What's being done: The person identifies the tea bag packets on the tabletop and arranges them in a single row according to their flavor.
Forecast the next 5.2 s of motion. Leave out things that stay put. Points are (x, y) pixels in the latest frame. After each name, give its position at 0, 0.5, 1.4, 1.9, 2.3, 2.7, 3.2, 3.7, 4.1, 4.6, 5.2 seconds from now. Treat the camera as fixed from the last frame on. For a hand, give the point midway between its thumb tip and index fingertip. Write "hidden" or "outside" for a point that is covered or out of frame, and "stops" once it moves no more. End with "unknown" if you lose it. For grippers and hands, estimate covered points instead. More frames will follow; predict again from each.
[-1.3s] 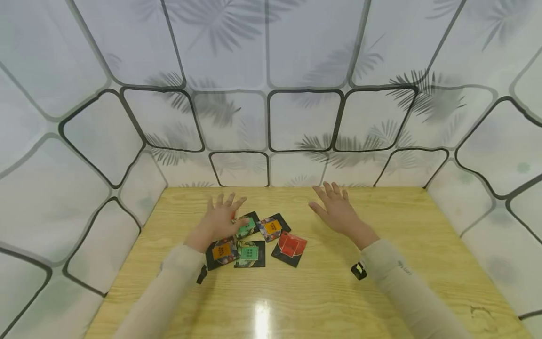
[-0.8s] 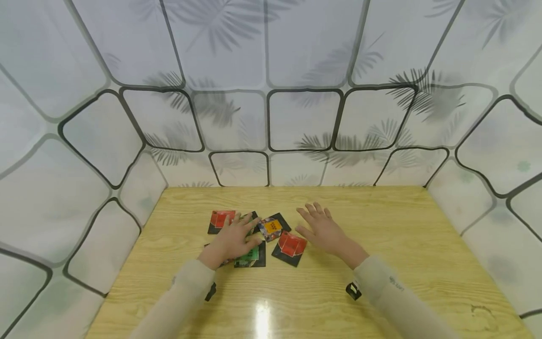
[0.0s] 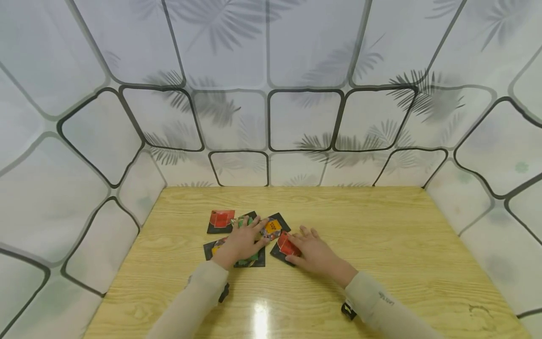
red tea bag packet: (288, 249) (291, 247) (301, 237) (312, 227) (320, 222) (326, 219) (332, 214) (344, 209) stops
right hand: (286, 246) (292, 244) (300, 237) (312, 227) (323, 222) (325, 217) (331, 213) (343, 209) stops

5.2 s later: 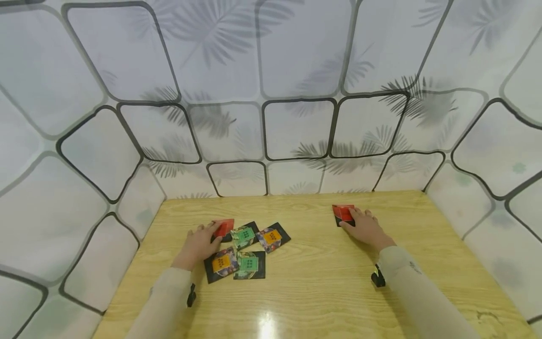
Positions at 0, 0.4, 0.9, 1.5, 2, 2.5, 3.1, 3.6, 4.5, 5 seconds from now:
red tea bag packet: (221, 231) (227, 222) (242, 215) (262, 211) (274, 212) (291, 216) (304, 217) (313, 218) (318, 217) (321, 217)
left hand: (222, 229) (228, 219) (242, 212) (262, 211) (275, 210) (292, 213) (304, 215) (312, 215) (317, 215) (320, 215)

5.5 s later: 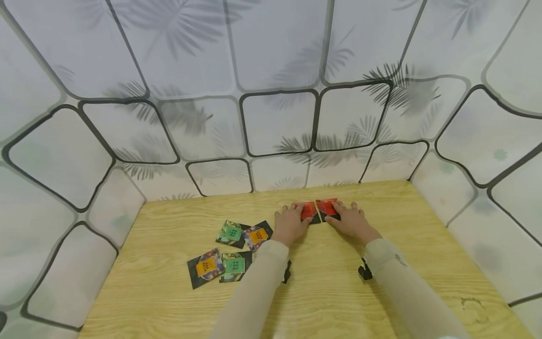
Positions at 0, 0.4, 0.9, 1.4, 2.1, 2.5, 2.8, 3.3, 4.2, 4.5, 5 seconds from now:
orange tea bag packet: (258, 235) (258, 235) (260, 235) (257, 237) (260, 234) (263, 233) (266, 229) (267, 226) (274, 221) stops
left hand: (307, 210) (296, 216) (268, 230) (256, 235) (254, 230) (261, 232) (264, 229) (265, 226) (270, 219) (272, 217) (273, 216)

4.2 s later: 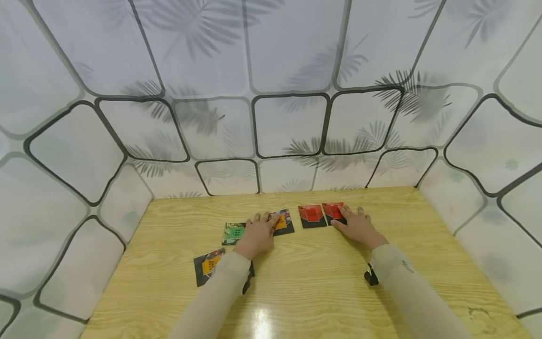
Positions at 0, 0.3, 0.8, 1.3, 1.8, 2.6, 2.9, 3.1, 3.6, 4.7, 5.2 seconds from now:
orange tea bag packet: (211, 266) (211, 266) (211, 266) (211, 266) (211, 266) (211, 266) (211, 266) (211, 266) (212, 266) (203, 258) (199, 249)

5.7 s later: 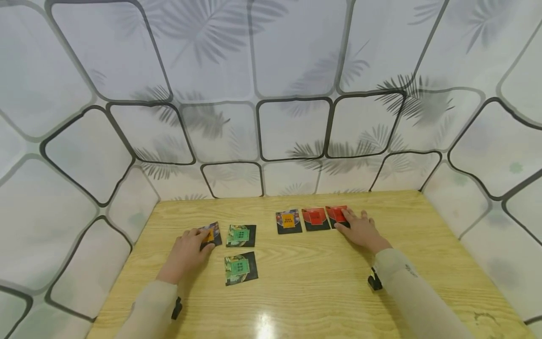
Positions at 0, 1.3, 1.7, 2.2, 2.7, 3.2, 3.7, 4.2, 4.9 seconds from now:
orange tea bag packet: (209, 236) (223, 219) (231, 217) (243, 215) (254, 217) (259, 220) stops
left hand: (212, 237) (226, 219) (235, 217) (246, 217) (257, 219) (263, 221) (264, 223) stops

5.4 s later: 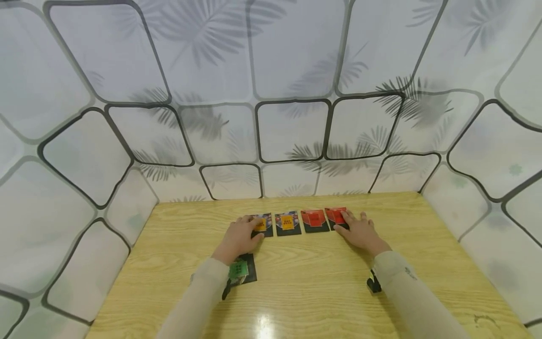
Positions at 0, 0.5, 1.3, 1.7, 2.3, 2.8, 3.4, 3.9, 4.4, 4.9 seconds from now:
green tea bag packet: hidden (238, 241) (237, 243) (234, 243) (232, 242) (234, 242) (236, 241) (233, 242) (229, 240) (229, 233)
left hand: (262, 226) (243, 232) (237, 242) (233, 243) (231, 243) (248, 238) (251, 240) (236, 244) (232, 243) (232, 237)

